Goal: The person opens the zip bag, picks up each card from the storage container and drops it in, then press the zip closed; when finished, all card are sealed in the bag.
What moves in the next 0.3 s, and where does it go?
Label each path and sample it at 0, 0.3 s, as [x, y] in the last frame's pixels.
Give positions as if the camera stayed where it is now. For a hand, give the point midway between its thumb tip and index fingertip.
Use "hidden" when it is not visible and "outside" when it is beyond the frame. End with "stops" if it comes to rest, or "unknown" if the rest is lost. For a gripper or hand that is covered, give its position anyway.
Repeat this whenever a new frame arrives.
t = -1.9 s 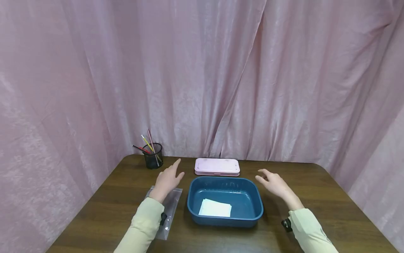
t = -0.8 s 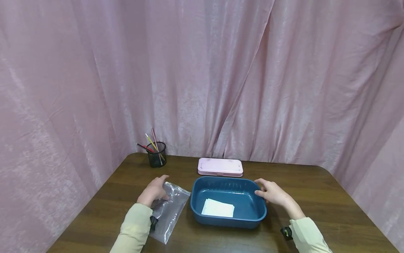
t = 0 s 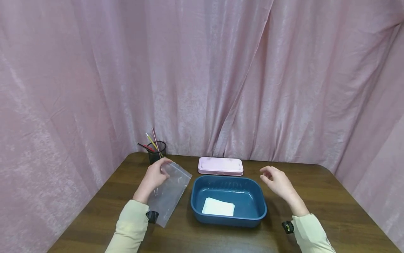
left hand: [168, 168] [173, 161]

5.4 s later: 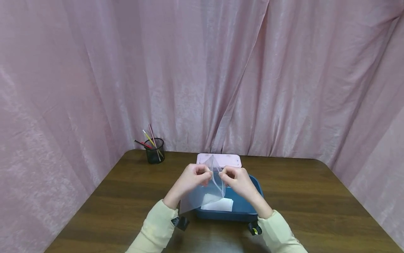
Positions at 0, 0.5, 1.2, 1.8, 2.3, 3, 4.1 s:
clear plastic zip bag: [202, 189] [200, 183] [198, 181] [198, 183] [201, 188] [202, 185] [191, 179]
right hand: [219, 177] [223, 178] [213, 184] [214, 185] [215, 182] [213, 176] [215, 196]

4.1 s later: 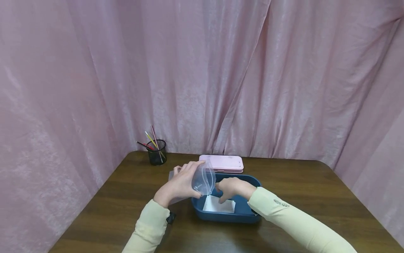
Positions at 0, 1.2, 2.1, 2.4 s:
white paper card: [219, 205] [220, 198] [225, 180] [230, 171]
right hand: [216, 198] [223, 189] [230, 176] [236, 170]

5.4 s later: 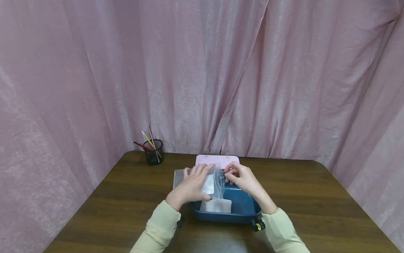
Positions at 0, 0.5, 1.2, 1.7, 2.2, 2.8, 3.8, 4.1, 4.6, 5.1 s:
clear plastic zip bag: [199, 183] [192, 185] [191, 185] [189, 186] [189, 186] [189, 188] [188, 188] [189, 189] stops
white paper card: [203, 184] [195, 187] [169, 189] [167, 188] [168, 187] [169, 189] [169, 189] [171, 189] stops
white paper card: [216, 206] [216, 206] [215, 205] [214, 203] [221, 196] [228, 187] [231, 189] [224, 194] [214, 195] [210, 196]
left hand: [212, 181] [205, 183] [205, 184] [203, 183] [202, 185] [204, 187] [203, 186] [206, 188] [208, 190] [208, 191]
right hand: [223, 174] [224, 187] [216, 199] [217, 196] [227, 190] [232, 182] [240, 183] [232, 187] [222, 191] [218, 192]

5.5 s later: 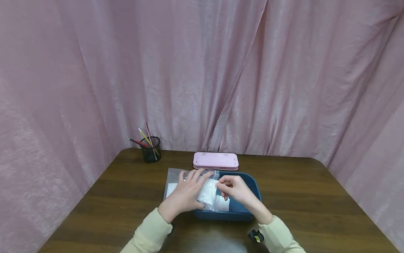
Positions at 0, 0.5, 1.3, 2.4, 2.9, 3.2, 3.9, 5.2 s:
clear plastic zip bag: [191, 189] [192, 187] [191, 186] [185, 182] stops
white paper card: [219, 204] [219, 204] [219, 204] [219, 204] [209, 202] [211, 200] [212, 195] [221, 182]
left hand: [208, 188] [208, 187] [206, 185] [198, 180] stops
right hand: [214, 186] [211, 189] [216, 185] [211, 193] [214, 198] [213, 196] [217, 189] [229, 177]

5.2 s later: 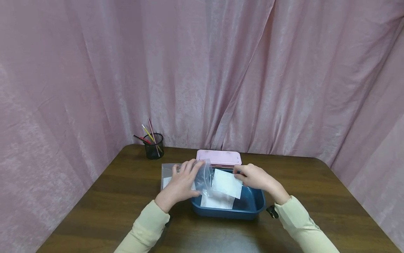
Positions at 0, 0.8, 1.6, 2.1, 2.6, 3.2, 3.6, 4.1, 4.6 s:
clear plastic zip bag: [187, 179] [186, 179] [185, 179] [185, 179] [190, 181] [193, 184] [195, 185] [197, 185] [188, 177]
white paper card: [227, 183] [232, 178] [232, 179] [225, 183] [218, 186] [211, 186] [208, 186] [206, 186] [194, 177]
left hand: [201, 177] [200, 177] [199, 176] [201, 177] [206, 180] [209, 181] [211, 183] [212, 183] [203, 174]
right hand: [232, 176] [241, 175] [242, 174] [236, 176] [228, 179] [221, 182] [220, 184] [219, 184] [224, 181]

